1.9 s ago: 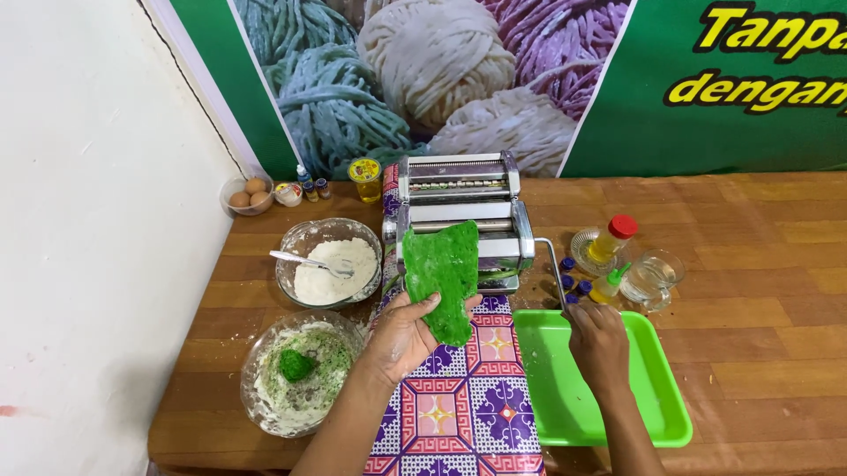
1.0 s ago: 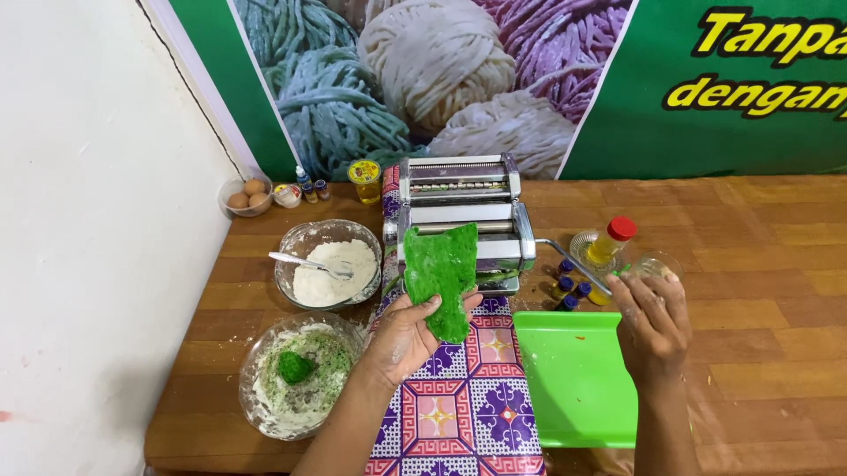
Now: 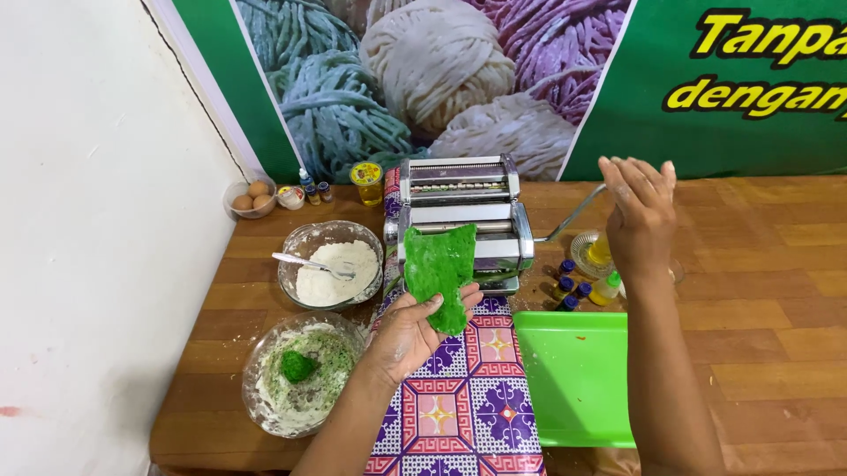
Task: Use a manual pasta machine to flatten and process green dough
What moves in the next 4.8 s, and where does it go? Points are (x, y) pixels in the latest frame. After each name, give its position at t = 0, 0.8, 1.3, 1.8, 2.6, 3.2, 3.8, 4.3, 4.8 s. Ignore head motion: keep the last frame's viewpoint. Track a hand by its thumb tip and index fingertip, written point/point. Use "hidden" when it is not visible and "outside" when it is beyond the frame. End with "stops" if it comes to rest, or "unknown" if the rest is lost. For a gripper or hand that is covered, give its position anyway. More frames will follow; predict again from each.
green dough sheet: (441, 272) (441, 269) (441, 267) (441, 264) (438, 264) (435, 253) stops
pasta machine crank handle: (577, 212) (560, 195) (552, 202) (543, 222) (552, 270) (566, 278) (575, 268) (582, 240) (572, 204)
left hand: (443, 297)/(457, 277) (445, 296)/(459, 278) (450, 293)/(465, 277) (449, 288)/(465, 273) (436, 295)/(451, 279) (382, 228)/(387, 218) (398, 219)/(399, 204) stops
right hand: (626, 184)/(599, 163) (591, 162)/(567, 139) (578, 168)/(554, 149) (551, 206)/(538, 198) (565, 306)/(558, 304) (606, 320)/(589, 312) (622, 298)/(608, 288) (632, 242)/(615, 231) (600, 172)/(585, 165)

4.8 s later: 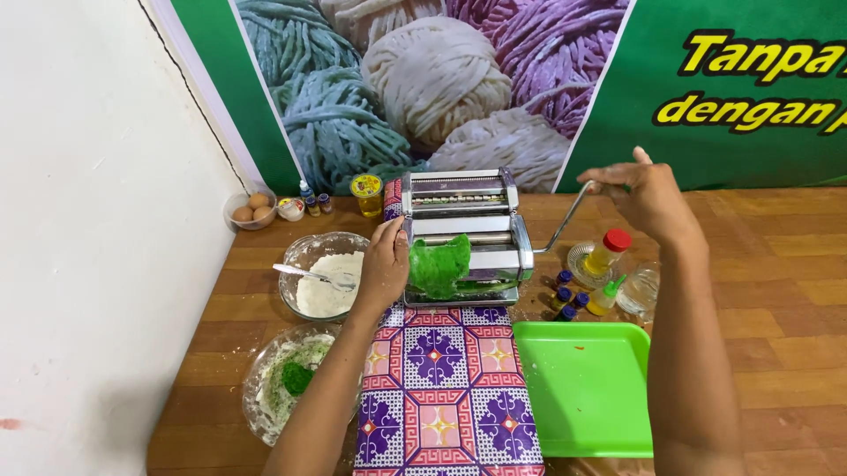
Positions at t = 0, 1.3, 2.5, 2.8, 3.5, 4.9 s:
pasta machine crank handle: (569, 216) (546, 268) (571, 282) (576, 275) (575, 231) (545, 250)
right hand: (595, 185)/(581, 178) (550, 291)/(546, 287) (614, 312)/(604, 312) (619, 295)/(609, 291) (628, 211)/(599, 201) (546, 246)/(539, 234)

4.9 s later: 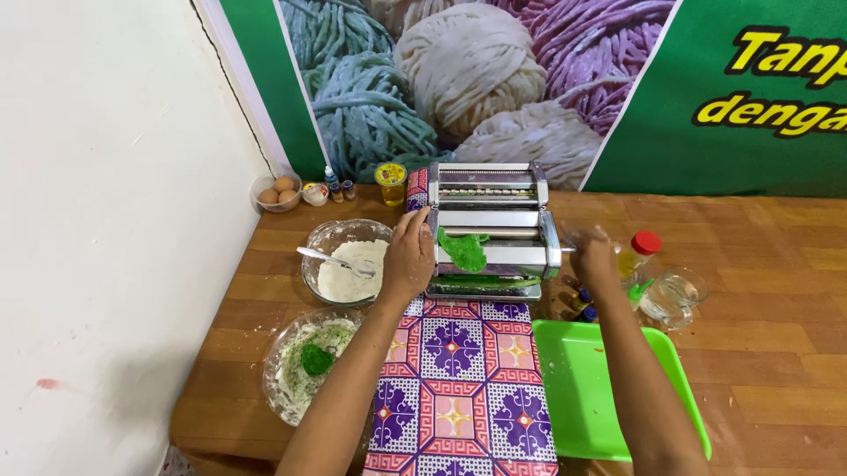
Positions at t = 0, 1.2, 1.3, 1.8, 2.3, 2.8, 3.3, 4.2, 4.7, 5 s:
green dough sheet: (463, 251) (465, 246) (466, 246) (466, 246) (462, 244) (462, 244) (461, 243) (476, 281) stops
pasta machine crank handle: (569, 249) (586, 284) (590, 285) (603, 275) (606, 242) (594, 209) (569, 242) (581, 282) (597, 284) (602, 278)
right hand: (571, 245)/(564, 232) (604, 330)/(602, 327) (614, 329)/(612, 324) (637, 299)/(638, 298) (658, 224)/(645, 228) (634, 171)/(610, 159) (579, 233)/(565, 221) (599, 331)/(591, 326) (638, 326)/(620, 320) (654, 312)/(633, 304)

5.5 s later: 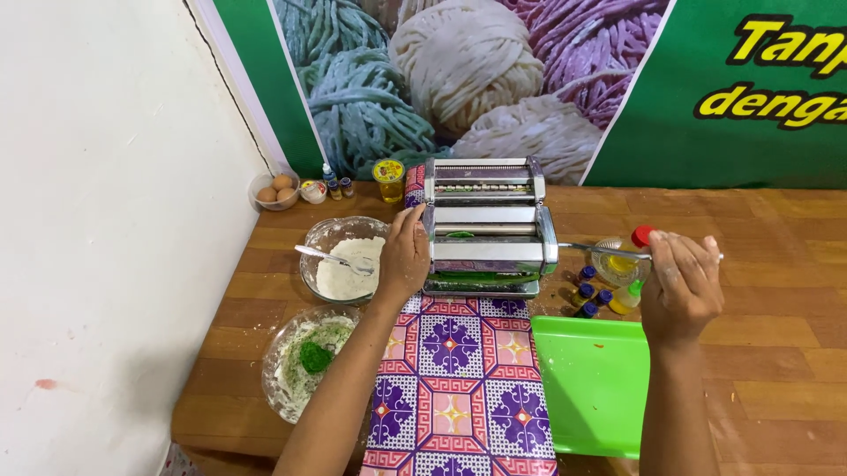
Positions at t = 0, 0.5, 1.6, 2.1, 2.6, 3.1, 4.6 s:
green dough sheet: (474, 278) (474, 277) (472, 279) (472, 279) (465, 286) (473, 307) (483, 330)
pasta machine crank handle: (607, 251) (596, 206) (589, 255) stops
left hand: (421, 226)/(425, 205) (421, 226)/(425, 204) (435, 285)/(432, 274) (446, 284)/(437, 299) (451, 304)/(457, 298) (470, 344)/(465, 316) (415, 306)/(413, 286)
right hand: (661, 241)/(650, 238) (638, 160)/(621, 153) (562, 293)/(557, 279) (508, 317)/(498, 303) (473, 316)/(496, 278) (483, 338)/(481, 323) (578, 374)/(618, 369)

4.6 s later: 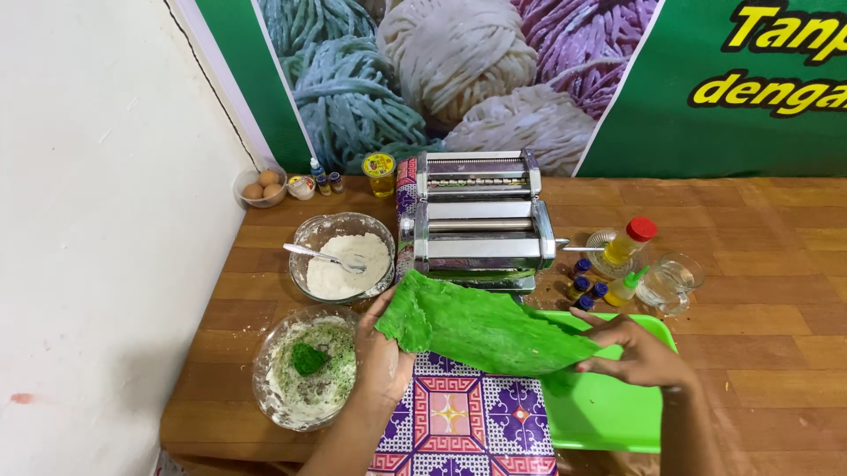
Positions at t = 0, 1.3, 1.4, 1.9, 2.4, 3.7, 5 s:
left hand: (410, 304)/(406, 283) (339, 319)/(345, 316) (338, 292)/(342, 297) (349, 288)/(341, 285) (335, 274)/(328, 274) (502, 373)/(488, 337) (383, 326)/(381, 338)
right hand: (575, 369)/(615, 363) (513, 322)/(505, 316) (494, 328)/(487, 324) (485, 327)/(479, 326) (487, 325)/(482, 322) (499, 328)/(490, 310) (417, 374)/(409, 331)

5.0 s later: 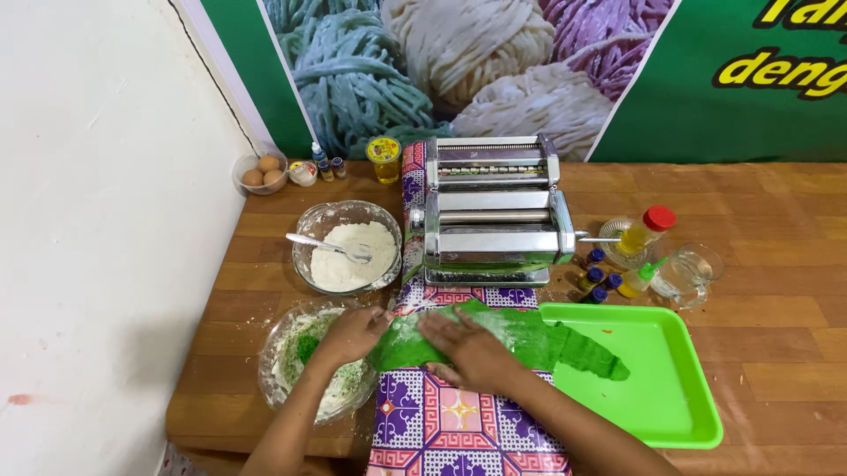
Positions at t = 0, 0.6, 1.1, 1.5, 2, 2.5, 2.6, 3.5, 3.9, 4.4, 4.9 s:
green dough sheet: (487, 335) (485, 335) (476, 335) (458, 332) (421, 333) (436, 333) stops
left hand: (389, 319)/(387, 331) (392, 338)/(378, 347) (389, 324)/(380, 328) (366, 320)/(359, 322) (310, 330)/(305, 331) (338, 285)/(331, 283) (344, 282)/(335, 278) (435, 308)/(441, 305) (507, 320)/(510, 322) (444, 337)/(430, 301) (421, 335)/(412, 301)
right hand: (425, 368)/(416, 324) (414, 388)/(404, 340) (566, 333)/(547, 306) (550, 334)/(551, 331) (512, 321)/(513, 316) (487, 322)/(485, 313) (491, 320)/(486, 310) (515, 311)/(509, 305) (532, 313)/(523, 304) (458, 381)/(454, 332) (439, 364)/(440, 315)

